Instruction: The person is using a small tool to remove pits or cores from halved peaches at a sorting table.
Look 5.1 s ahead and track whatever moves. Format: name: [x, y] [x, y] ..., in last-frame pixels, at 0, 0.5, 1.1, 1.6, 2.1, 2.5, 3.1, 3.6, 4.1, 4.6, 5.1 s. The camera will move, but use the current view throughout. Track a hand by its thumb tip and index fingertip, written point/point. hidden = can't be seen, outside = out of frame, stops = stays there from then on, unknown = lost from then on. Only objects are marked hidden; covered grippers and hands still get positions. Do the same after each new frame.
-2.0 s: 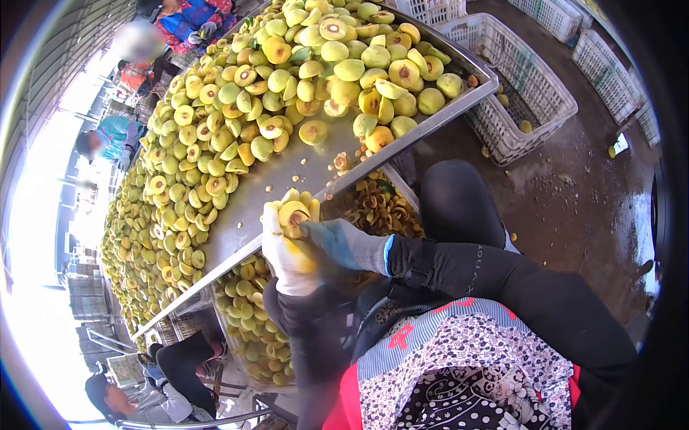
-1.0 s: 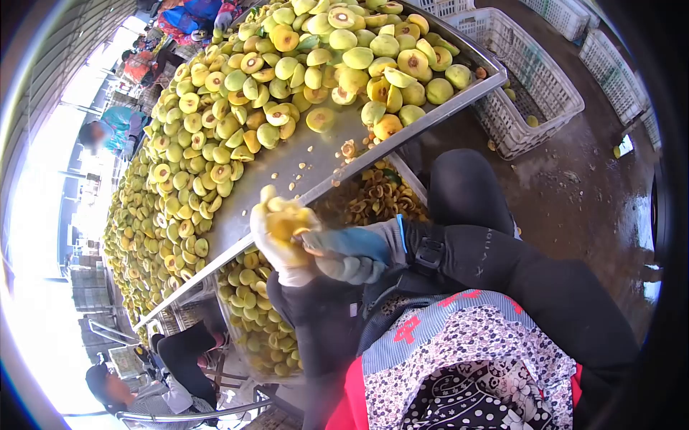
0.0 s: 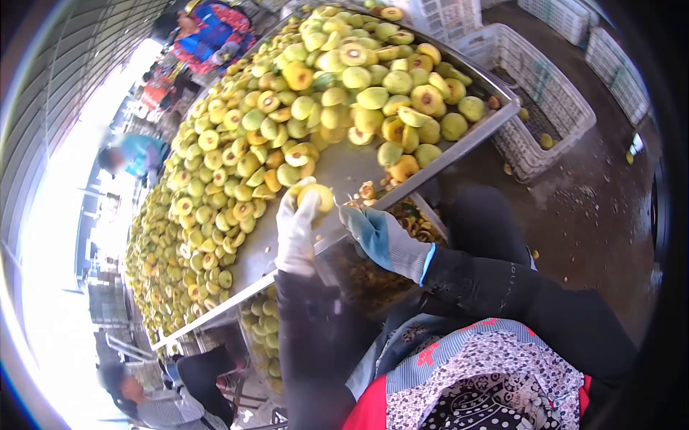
small metal pitting tool: [338, 206] [302, 261] [300, 265] [313, 264] [314, 266] [314, 267] [316, 267] [319, 267] hidden hidden hidden
yellow peach half: [315, 199] [293, 252] [288, 259] [296, 261] [296, 262] [304, 260] [309, 260] [311, 262] [322, 273] hidden hidden
left hand: [311, 194]/[311, 184] [260, 252]/[280, 230] [269, 255]/[284, 243] [271, 257]/[286, 241] [275, 257]/[287, 245] [278, 257]/[291, 241] [281, 257]/[293, 240] [283, 248]/[306, 241] [296, 252]/[321, 262] [212, 291]/[211, 286] [263, 157]/[243, 160]
right hand: [345, 216]/[345, 232] [304, 265]/[312, 268] [300, 271]/[307, 279] [312, 271]/[315, 274] [327, 261]/[312, 269] [314, 272]/[315, 285] [317, 269]/[318, 282] [317, 273]/[334, 296] [328, 286]/[341, 305] [344, 273]/[359, 268] [333, 262]/[346, 260]

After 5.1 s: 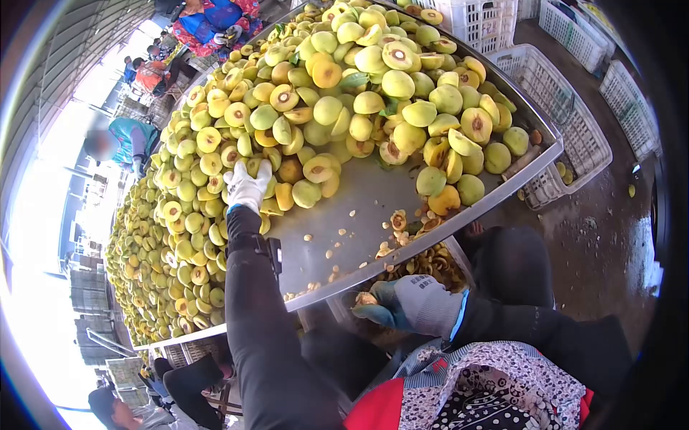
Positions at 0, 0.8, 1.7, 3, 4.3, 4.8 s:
small metal pitting tool: hidden [349, 299] [348, 301] [360, 338] [347, 306] [343, 303]
yellow peach half: [254, 169] [340, 294] [345, 310] [364, 321] hidden hidden
yellow peach half: hidden [298, 308] [298, 308] [298, 308] [267, 282] [332, 298]
left hand: [272, 165]/[245, 165] [324, 294]/[328, 257] [316, 299]/[326, 274] [338, 297]/[370, 304] [278, 279]/[265, 270] [330, 294]/[316, 276]
right hand: [365, 311]/[376, 304] [359, 308]/[360, 300] [350, 315]/[349, 322] [370, 334]/[396, 364] [356, 316]/[360, 336] [348, 318]/[351, 326]

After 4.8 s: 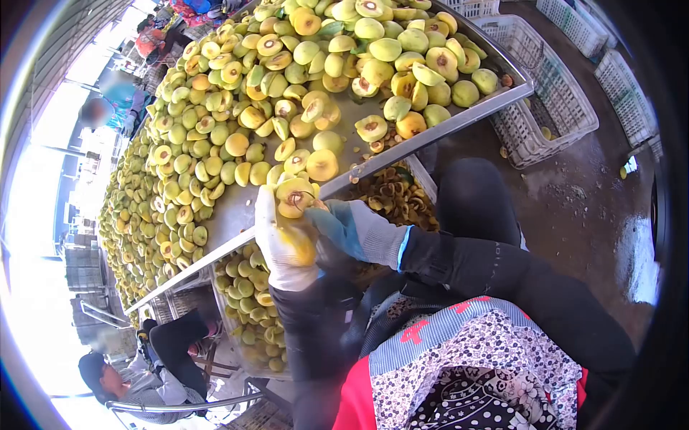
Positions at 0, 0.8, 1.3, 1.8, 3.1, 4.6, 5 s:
small metal pitting tool: [306, 204] [311, 221] [313, 218] [316, 211] [319, 219] [323, 238] [318, 218]
yellow peach half: [295, 198] [307, 215] [309, 212] [312, 206] [320, 216] [228, 275] hidden
left hand: [294, 198]/[282, 182] [276, 200]/[295, 186] [274, 202]/[292, 182] [281, 200]/[293, 177] [271, 210]/[289, 181] [200, 258]/[205, 243] [271, 195]/[255, 196]
right hand: [309, 217]/[315, 232] [314, 230]/[318, 235] [315, 223]/[311, 234] [316, 220]/[310, 233] [321, 231]/[318, 242] [321, 245]/[329, 264] [325, 223]/[319, 244]

